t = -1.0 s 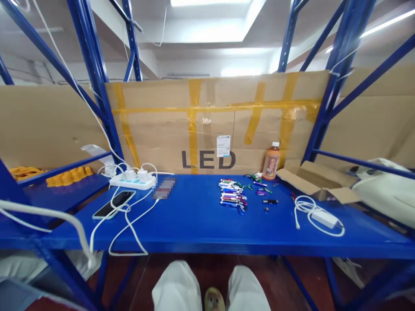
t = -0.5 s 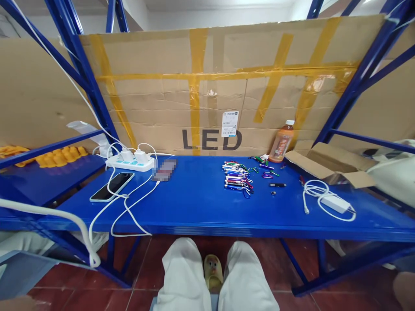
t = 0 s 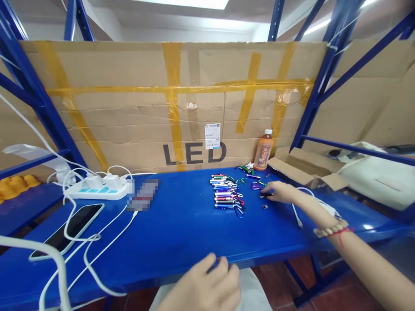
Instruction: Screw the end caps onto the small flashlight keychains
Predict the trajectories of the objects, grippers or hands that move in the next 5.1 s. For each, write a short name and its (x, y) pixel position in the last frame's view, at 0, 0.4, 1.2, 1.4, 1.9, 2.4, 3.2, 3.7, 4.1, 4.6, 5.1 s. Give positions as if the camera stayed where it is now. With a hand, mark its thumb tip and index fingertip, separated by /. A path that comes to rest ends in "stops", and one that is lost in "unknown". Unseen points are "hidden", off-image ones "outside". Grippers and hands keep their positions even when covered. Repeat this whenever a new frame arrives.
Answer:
black mini flashlight body: (266, 194) (233, 181) (224, 176) (210, 176) (199, 179) (189, 184) (208, 185) (212, 188) (212, 188) (203, 184) hidden
left hand: (238, 298)/(237, 287) (226, 189)/(224, 175) (202, 183)/(200, 181) (213, 181)/(213, 175) (205, 176)/(208, 169) (195, 190)/(190, 186) (208, 190)/(208, 188) (213, 192)/(215, 190) (213, 192)/(214, 190) (203, 192)/(204, 189) (241, 227)/(230, 191)
right hand: (269, 196)/(261, 194) (233, 185)/(230, 183) (224, 179)/(224, 177) (212, 181)/(212, 177) (213, 182)/(213, 181) (227, 174)/(225, 175) (229, 196)/(226, 195) (234, 191)/(234, 190) stops

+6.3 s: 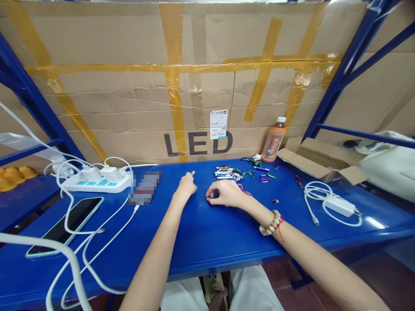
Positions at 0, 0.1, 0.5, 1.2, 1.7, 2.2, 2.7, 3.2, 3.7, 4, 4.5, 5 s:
black mini flashlight body: (193, 175) (193, 175) (191, 172) (192, 171) (204, 172) (219, 182) (224, 184) (221, 179) (219, 173) (204, 174) (200, 173) (213, 173)
left hand: (195, 189)/(194, 181) (197, 190)/(195, 181) (195, 185)/(193, 177) (201, 178)/(196, 174) (208, 180)/(208, 177) (221, 189)/(225, 187) (226, 188)/(230, 191) (243, 214)/(234, 188) (227, 172)/(224, 175) (214, 166)/(206, 178) (204, 168)/(204, 177) (219, 167)/(217, 177)
right hand: (210, 199)/(208, 197) (211, 188)/(208, 187) (217, 177)/(211, 177) (231, 165)/(225, 165) (237, 179)/(235, 180) (243, 180)/(240, 180) (238, 176)/(242, 187) (250, 158)/(247, 159) (247, 157)/(244, 156) (214, 187)/(211, 185) (209, 199)/(207, 197) (210, 197)/(214, 194)

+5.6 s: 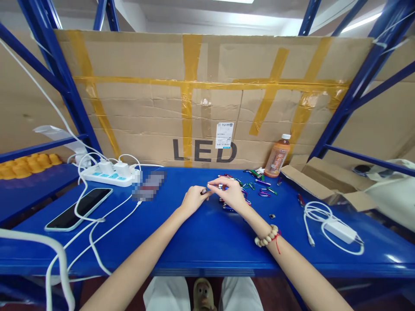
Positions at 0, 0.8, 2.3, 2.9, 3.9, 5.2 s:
black mini flashlight body: (203, 191) (193, 184) (204, 193) (203, 191) hidden (209, 199)
silver button battery: (204, 199) (204, 199) (208, 187) hidden hidden hidden
left hand: (213, 189)/(207, 201) (201, 177)/(196, 191) (207, 192)/(206, 200) (206, 191)/(207, 199) (211, 193)/(211, 199) (218, 193)/(208, 201)
right hand: (210, 185)/(208, 185) (206, 194)/(204, 188) (209, 186)/(207, 185) (208, 188)/(207, 189) (206, 193)/(206, 194) (319, 183)/(318, 180)

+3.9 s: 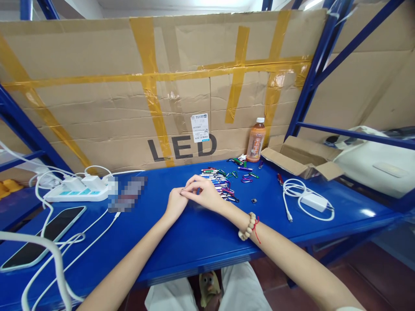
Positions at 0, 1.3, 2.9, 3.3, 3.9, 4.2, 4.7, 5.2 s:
left hand: (190, 192)/(193, 197) (197, 190)/(188, 201) (196, 188)/(187, 199) (192, 187)/(182, 197) (195, 193)/(187, 200) (198, 194)/(190, 201) (201, 197)/(195, 202) (201, 198)/(195, 203)
right hand: (183, 193)/(183, 194) (294, 162)/(292, 159) unknown

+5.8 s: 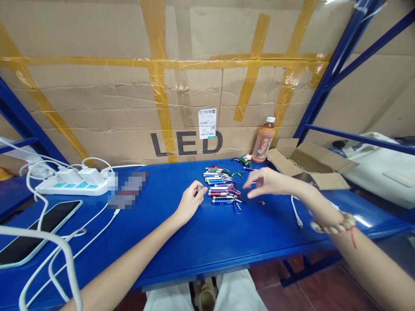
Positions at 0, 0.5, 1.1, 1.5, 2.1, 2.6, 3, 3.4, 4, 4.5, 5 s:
black mini flashlight body: (196, 191) hidden hidden hidden (205, 189) (208, 191) (205, 183) (206, 191) (205, 193) (204, 188) (204, 189)
small black end cap: (262, 203) (262, 203) hidden hidden (210, 184) (212, 189) (208, 182) (210, 190) (209, 192) (208, 187) (209, 188)
left hand: (207, 186)/(202, 193) (199, 182)/(202, 188) (197, 179)/(200, 180) (201, 184)/(203, 182) (207, 189)/(213, 191) (209, 193)/(215, 184) (203, 184)/(210, 182) (206, 190)/(211, 194) (205, 194)/(206, 198) (204, 190)/(210, 185) (206, 188)/(213, 188)
right hand: (247, 197)/(244, 190) (238, 185)/(239, 186) (241, 187)/(241, 184) (211, 181)/(208, 176) (210, 182)/(209, 181) (211, 190)/(213, 185) (208, 184)/(209, 182) (211, 190)/(212, 190) (208, 191)/(217, 195) (206, 187)/(213, 190) (210, 191)/(207, 187)

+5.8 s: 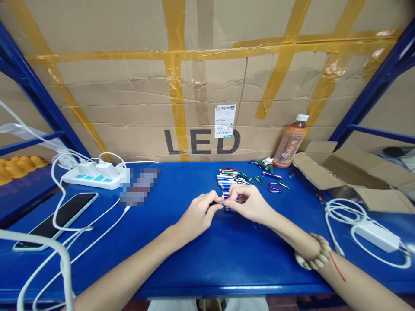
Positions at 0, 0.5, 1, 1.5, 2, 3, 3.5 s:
left hand: (220, 202)/(219, 209) (218, 196)/(225, 194) (220, 197)/(226, 199) (220, 202)/(218, 207) (217, 200)/(215, 205) (223, 198)/(223, 207) (223, 205)/(220, 210)
right hand: (220, 202)/(232, 208) (219, 198)/(229, 201) (224, 202)/(224, 196) (221, 208)/(227, 204) (217, 202)/(225, 202) (227, 202)/(221, 198) (226, 207)/(226, 208)

